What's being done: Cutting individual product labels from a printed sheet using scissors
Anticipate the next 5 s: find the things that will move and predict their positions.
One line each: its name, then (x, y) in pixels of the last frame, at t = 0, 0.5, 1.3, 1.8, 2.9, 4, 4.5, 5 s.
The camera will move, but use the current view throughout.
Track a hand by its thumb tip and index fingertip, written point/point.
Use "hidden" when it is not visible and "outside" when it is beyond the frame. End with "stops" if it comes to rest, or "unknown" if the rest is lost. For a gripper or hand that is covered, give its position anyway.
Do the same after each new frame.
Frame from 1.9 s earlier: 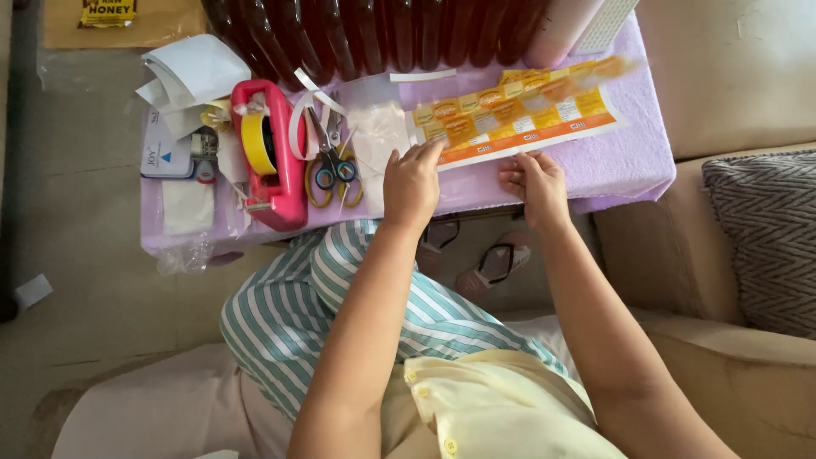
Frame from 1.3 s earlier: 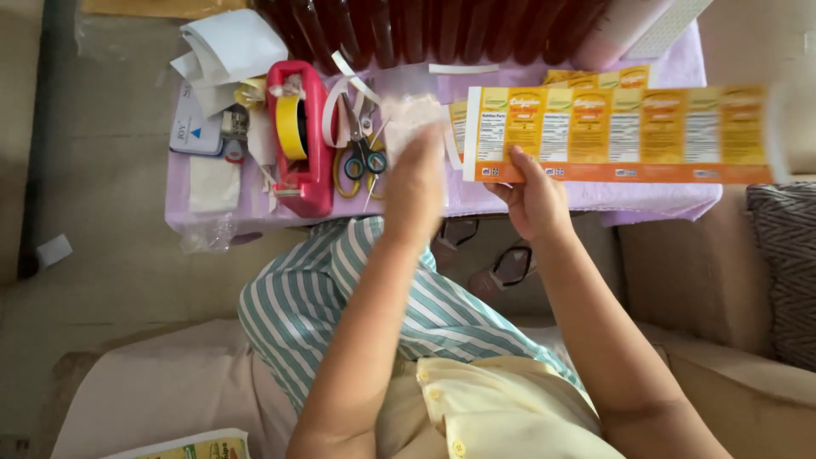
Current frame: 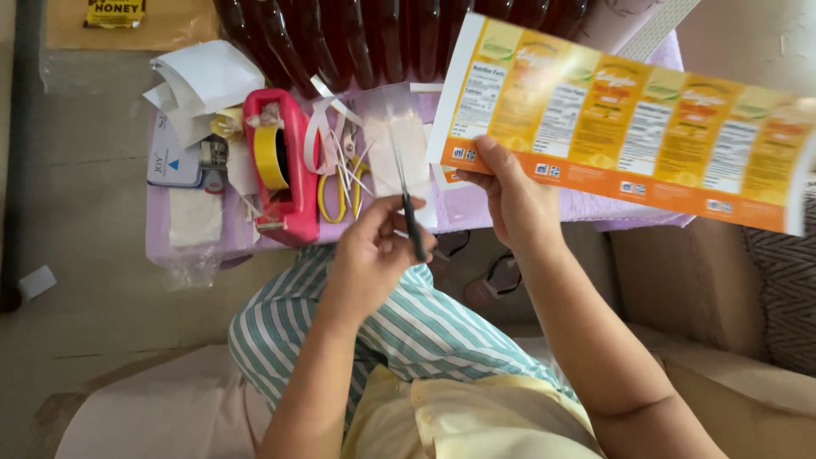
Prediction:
yellow-orange printed label sheet: (622, 122) (620, 111) (612, 117) (618, 127) (611, 137) (608, 153) (607, 154) (604, 141)
black-handled scissors: (407, 204) (427, 216) (423, 211) (423, 209) (419, 206) (417, 211) (418, 212) (369, 168)
white paper edge strip: hidden hidden hidden hidden hidden (401, 152) (398, 162) (343, 149)
left hand: (434, 242)/(420, 202) (448, 251)/(420, 195) (443, 246)/(419, 191) (432, 246)/(419, 200) (437, 240)/(423, 205) (428, 232)/(396, 162) (425, 227)/(392, 156) (384, 168)/(393, 171)
right hand: (486, 136)/(494, 125) (481, 141)/(486, 116) (469, 147)/(475, 120) (471, 148)/(479, 118) (452, 154)/(464, 127) (430, 167)/(437, 155) (419, 177)/(428, 165) (435, 155)/(449, 141)

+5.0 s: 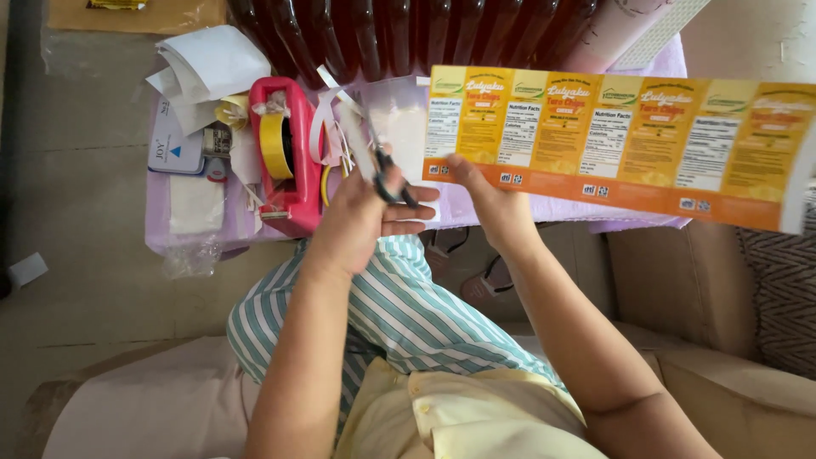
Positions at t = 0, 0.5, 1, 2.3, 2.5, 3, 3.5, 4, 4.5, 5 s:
yellow-orange printed label sheet: (618, 140) (548, 130) (597, 122) (592, 137) (593, 137) (593, 136) (583, 154) (583, 157) (580, 170) (601, 173)
black-handled scissors: (381, 161) (354, 150) (451, 228) (446, 214) (447, 213) (446, 215) (442, 227) (442, 232) (444, 245) (444, 242)
left hand: (398, 161)/(404, 165) (399, 176)/(370, 130) (473, 265)/(448, 205) (460, 247)/(445, 194) (456, 246)/(444, 197) (459, 245)/(449, 204) (454, 244)/(446, 211) (451, 244)/(445, 214) (454, 235)/(447, 202) (460, 227)/(449, 196)
right hand: (447, 149)/(461, 137) (503, 146)/(496, 145) (530, 137)/(527, 137) (507, 151)/(512, 141) (508, 152)/(512, 143) (505, 153)/(510, 143) (494, 162)/(496, 150) (486, 157)/(496, 145) (466, 166)/(475, 160) (456, 170)/(458, 166)

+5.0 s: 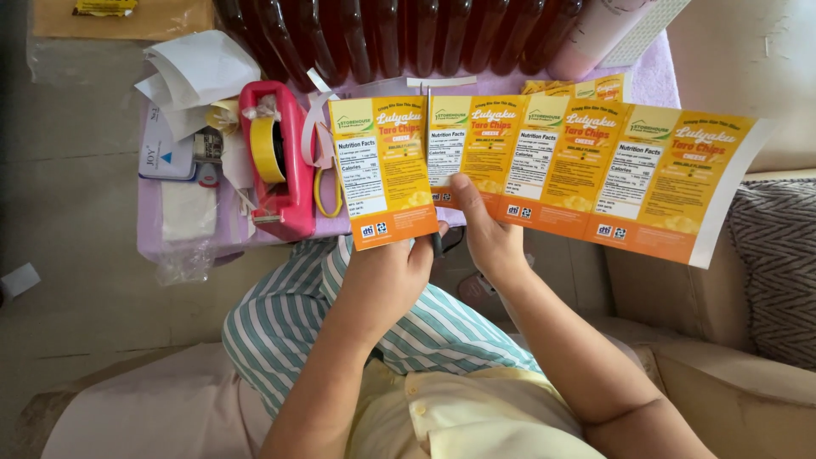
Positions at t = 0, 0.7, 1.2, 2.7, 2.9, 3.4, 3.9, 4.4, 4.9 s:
yellow-orange printed label sheet: (589, 168) (563, 146) (598, 125) (611, 130) (603, 143) (604, 147) (584, 160) stops
black-handled scissors: (436, 241) (424, 173) (443, 197) (440, 203) (435, 203) (434, 203) (429, 190) (428, 188) (352, 162)
single taro chips label: (383, 171) (383, 141) (391, 164) stops
left hand: (451, 226)/(440, 195) (454, 185)/(442, 157) (453, 237)/(442, 163) (449, 235)/(441, 165) (449, 227)/(434, 155) (443, 225)/(431, 156) (447, 218)/(424, 136) (438, 213)/(416, 140) (364, 157)/(366, 166)
right hand: (446, 169)/(448, 166) (450, 149)/(456, 139) (491, 131)/(494, 113) (490, 133)/(493, 117) (470, 142)/(479, 130) (467, 137)/(469, 136) (447, 161)/(454, 149) (444, 155)/(449, 150) (449, 151)/(459, 140)

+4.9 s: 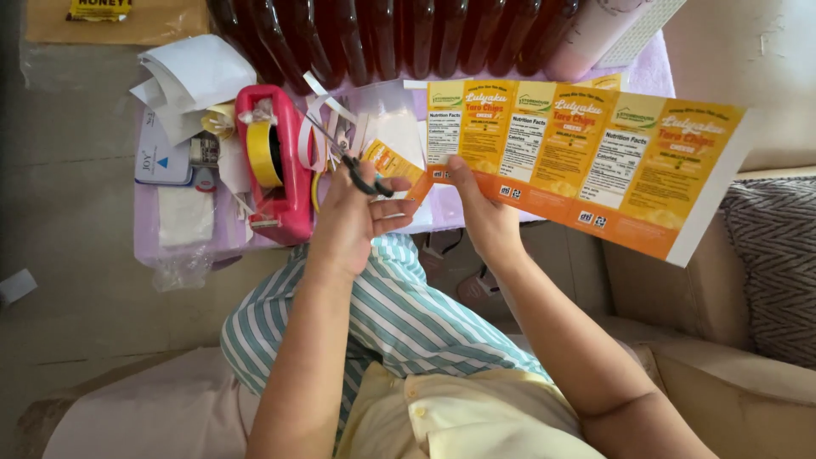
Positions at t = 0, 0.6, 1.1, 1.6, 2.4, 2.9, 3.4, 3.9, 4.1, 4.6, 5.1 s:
yellow-orange printed label sheet: (580, 158) (548, 112) (535, 127) (539, 132) (543, 135) (525, 153) (521, 158) (502, 163) (500, 159) (504, 166) (498, 147)
black-handled scissors: (349, 163) (393, 196) (446, 214) (443, 214) (440, 215) (435, 227) (434, 232) (427, 234) (427, 232) (430, 235) (429, 228)
left hand: (362, 159)/(364, 167) (434, 214)/(414, 176) (472, 242)/(447, 187) (464, 241)/(441, 189) (451, 240)/(443, 200) (448, 238)/(442, 211) (452, 235)/(443, 205) (438, 244)/(435, 212) (436, 237)/(433, 207) (434, 244)/(429, 207) (432, 241)/(427, 199)
right hand: (447, 152)/(457, 141) (517, 134)/(513, 141) (500, 147)/(503, 135) (501, 151)/(502, 137) (502, 152)/(497, 141) (482, 157)/(486, 153) (475, 160)/(473, 168) (460, 154)/(464, 152) (452, 156)/(457, 149) (462, 170)/(459, 168) (465, 157)/(464, 152)

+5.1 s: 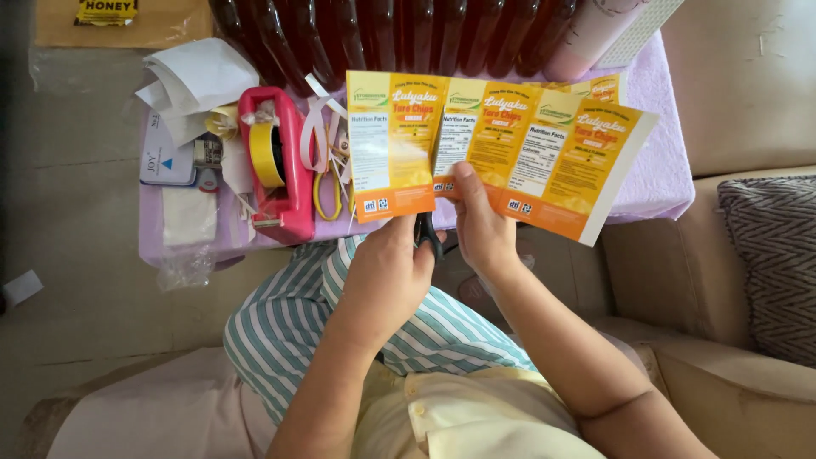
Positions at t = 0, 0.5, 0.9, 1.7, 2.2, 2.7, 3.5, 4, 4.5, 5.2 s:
yellow-orange printed label sheet: (495, 148) (496, 158) (496, 158) (531, 169) (524, 171) (514, 165) (497, 156) (540, 136) (559, 138) (565, 144)
black-handled scissors: (427, 228) (427, 232) (429, 232) (432, 245) (430, 242) (428, 234) (425, 172) (433, 201) (439, 209) (437, 209)
single taro chips label: hidden hidden hidden (388, 166) (382, 171) (381, 163) (389, 145) (377, 151) stops
left hand: (430, 241)/(425, 200) (431, 240)/(428, 211) (431, 244)/(430, 214) (436, 243)/(431, 220) (433, 229)/(427, 210) (432, 226)/(430, 210) (438, 195)/(440, 190) (441, 232)/(427, 164) (448, 243)/(435, 174) (444, 241)/(429, 170)
right hand: (462, 157)/(461, 153) (456, 170)/(457, 157) (458, 167)/(458, 156) (446, 169)/(443, 183) (435, 178)/(428, 194) (433, 159)/(427, 175) (447, 166)/(450, 162) (482, 144)/(482, 138) (486, 143)/(488, 128) (482, 152)/(486, 133)

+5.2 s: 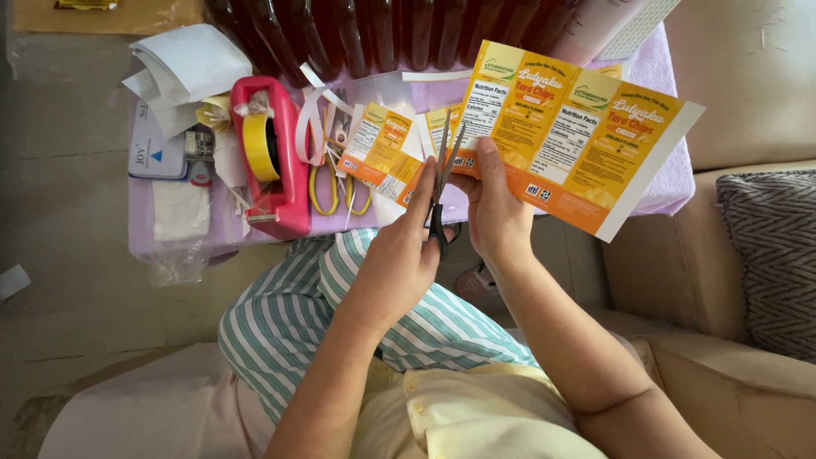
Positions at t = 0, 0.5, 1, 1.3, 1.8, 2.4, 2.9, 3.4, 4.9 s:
yellow-orange printed label sheet: (569, 138) (567, 140) (568, 140) (563, 142) (543, 151) (535, 161) (524, 170) (510, 161) (485, 112)
black-handled scissors: (437, 204) (435, 204) (436, 203) (436, 203) (431, 207) (429, 209) (423, 200) (419, 196) (444, 220)
left hand: (444, 237)/(429, 164) (437, 238)/(432, 161) (436, 241)/(434, 168) (444, 237)/(436, 166) (438, 233)/(432, 160) (440, 226)/(422, 148) (436, 221)/(412, 141) (428, 213)/(411, 139) (464, 252)/(435, 191)
right hand: (484, 145)/(487, 126) (484, 146)/(488, 128) (485, 148)/(489, 130) (476, 155)/(482, 141) (470, 161)/(475, 147) (439, 159)/(447, 150) (435, 168)/(448, 150) (435, 165)/(439, 153) (490, 142)/(493, 130)

